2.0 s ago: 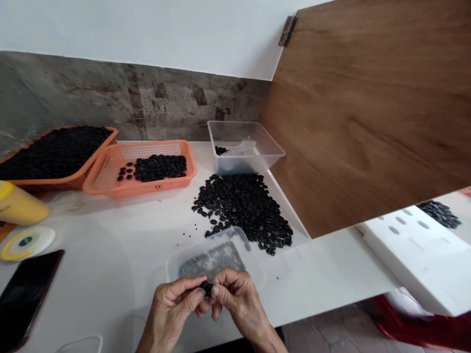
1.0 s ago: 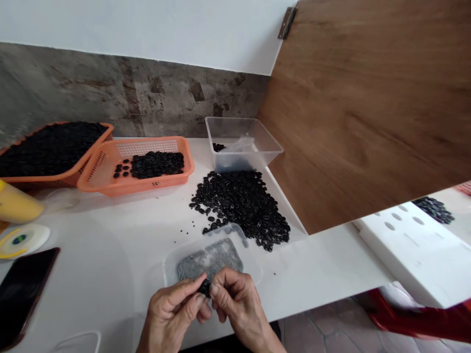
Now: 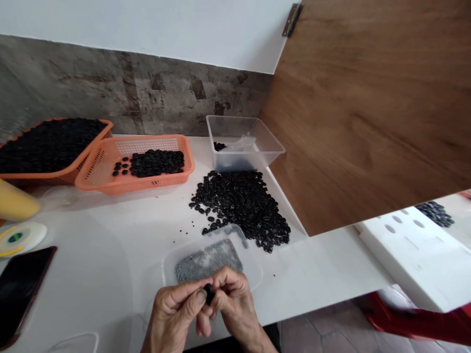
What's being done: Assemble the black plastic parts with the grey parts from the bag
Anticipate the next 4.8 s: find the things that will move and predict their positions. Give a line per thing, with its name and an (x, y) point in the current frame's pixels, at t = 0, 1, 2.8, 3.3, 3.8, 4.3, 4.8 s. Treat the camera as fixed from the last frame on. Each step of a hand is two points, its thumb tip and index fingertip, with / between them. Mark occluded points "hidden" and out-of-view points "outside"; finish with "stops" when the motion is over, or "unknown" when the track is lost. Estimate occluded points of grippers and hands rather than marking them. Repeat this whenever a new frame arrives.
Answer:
black oval plastic piece: (208, 292) (205, 281) (134, 160) stops
small black plastic insert: hidden hidden hidden (263, 253) (246, 274) (240, 276) (225, 278)
left hand: (202, 290)/(210, 279) (199, 283)/(207, 269) unknown
right hand: (215, 295)/(214, 293) (210, 284)/(206, 282) (272, 251)/(266, 257) (269, 254)/(263, 250) (251, 274)/(243, 269) (245, 273)/(241, 276) (231, 278)/(227, 287)

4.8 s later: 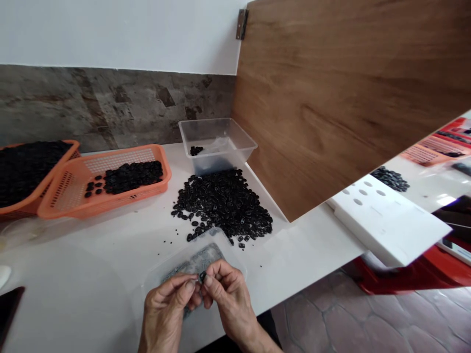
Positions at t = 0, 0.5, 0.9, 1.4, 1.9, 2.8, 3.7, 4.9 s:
small black plastic insert: (202, 277) (201, 277) (200, 276) (200, 277) (201, 277) (199, 278) (203, 264) (197, 267)
small grey metal spring: (197, 280) (197, 279) (196, 279) (196, 278) (197, 278) (196, 280) (184, 285) (178, 279)
left hand: (193, 281)/(197, 279) (196, 281)/(199, 282) (195, 282)/(198, 283) (195, 281)/(197, 282) (194, 281)/(197, 281) (196, 282)/(198, 280) (177, 291)/(183, 286) (177, 277)/(181, 279)
right hand: (206, 276)/(205, 286) (205, 276)/(206, 286) (204, 276)/(205, 284) (204, 276)/(203, 284) (204, 276)/(204, 284) (200, 279)/(202, 286) (216, 265)/(212, 273) (196, 266)/(193, 267)

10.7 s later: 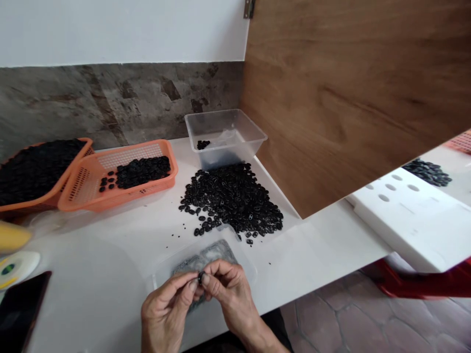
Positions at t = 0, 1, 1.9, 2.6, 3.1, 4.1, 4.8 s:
small black plastic insert: (201, 277) (215, 279) (219, 263) (192, 282) (191, 287) (193, 288) hidden
small grey metal spring: (198, 279) hidden (213, 265) (187, 285) hidden hidden hidden
black oval plastic shell: hidden hidden (194, 254) (180, 287) (185, 288) (189, 290) (189, 291)
left hand: (196, 279)/(199, 276) (201, 208)/(197, 207) (195, 257)/(197, 243) (184, 291)/(183, 275) (188, 294)/(186, 277) (188, 297)/(194, 276) (184, 287)/(190, 278)
right hand: (202, 275)/(200, 285) (216, 278)/(216, 287) (220, 262)/(219, 271) (192, 279)/(194, 288) (191, 281)/(194, 293) (192, 286)/(199, 297) (198, 289)/(190, 270)

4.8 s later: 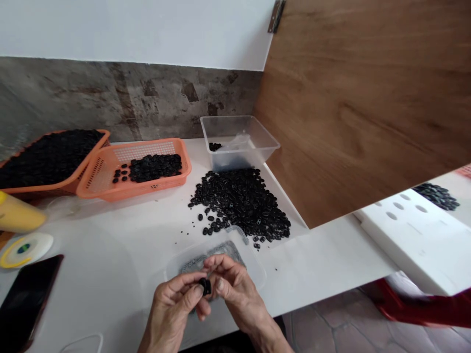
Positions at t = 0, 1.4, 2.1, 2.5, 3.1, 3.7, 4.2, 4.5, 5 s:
black oval plastic shell: (205, 286) (177, 241) hidden hidden hidden hidden hidden hidden hidden
small black plastic insert: hidden hidden hidden hidden (248, 270) (226, 278) (222, 277) (228, 272) (225, 280)
small grey metal spring: hidden hidden hidden hidden (217, 271) (217, 275) (217, 279) (211, 277) (211, 280)
left hand: (202, 282)/(206, 275) (176, 230)/(179, 228) (212, 272)/(218, 277) unknown
right hand: (217, 284)/(206, 266) (230, 272)/(219, 267) (273, 246)/(265, 243) (266, 242)/(260, 248) (252, 270)/(247, 264) (230, 278)/(226, 276) (225, 275)/(222, 278) (228, 271)/(222, 266) (226, 278)/(220, 279)

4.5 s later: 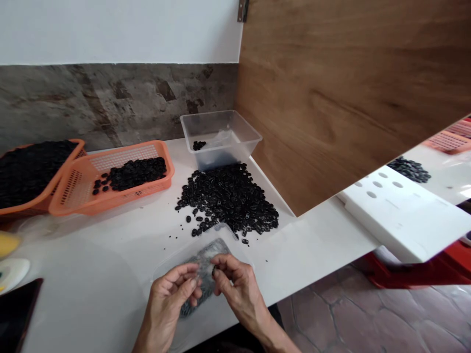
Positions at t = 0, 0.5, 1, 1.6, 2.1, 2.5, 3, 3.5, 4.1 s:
small black plastic insert: (215, 271) (208, 280) (203, 282) (201, 285) (200, 276) (200, 277) (213, 265) (220, 271) (205, 279)
black oval plastic shell: (188, 219) (188, 219) (188, 219) (188, 219) (188, 219) (188, 219) (188, 219) (190, 242) (192, 292)
left hand: (198, 275)/(198, 267) (197, 277)/(200, 279) (200, 284)/(203, 286) (198, 284)/(201, 286) (190, 275)/(199, 269) (199, 276)/(203, 282) (175, 225)/(176, 224) unknown
right hand: (214, 270)/(209, 265) (209, 278)/(204, 280) (204, 281)/(197, 284) (202, 283)/(195, 287) (202, 276)/(198, 277) (201, 276)/(199, 281) (214, 264)/(211, 264) (221, 268)/(218, 270) (207, 278)/(205, 278)

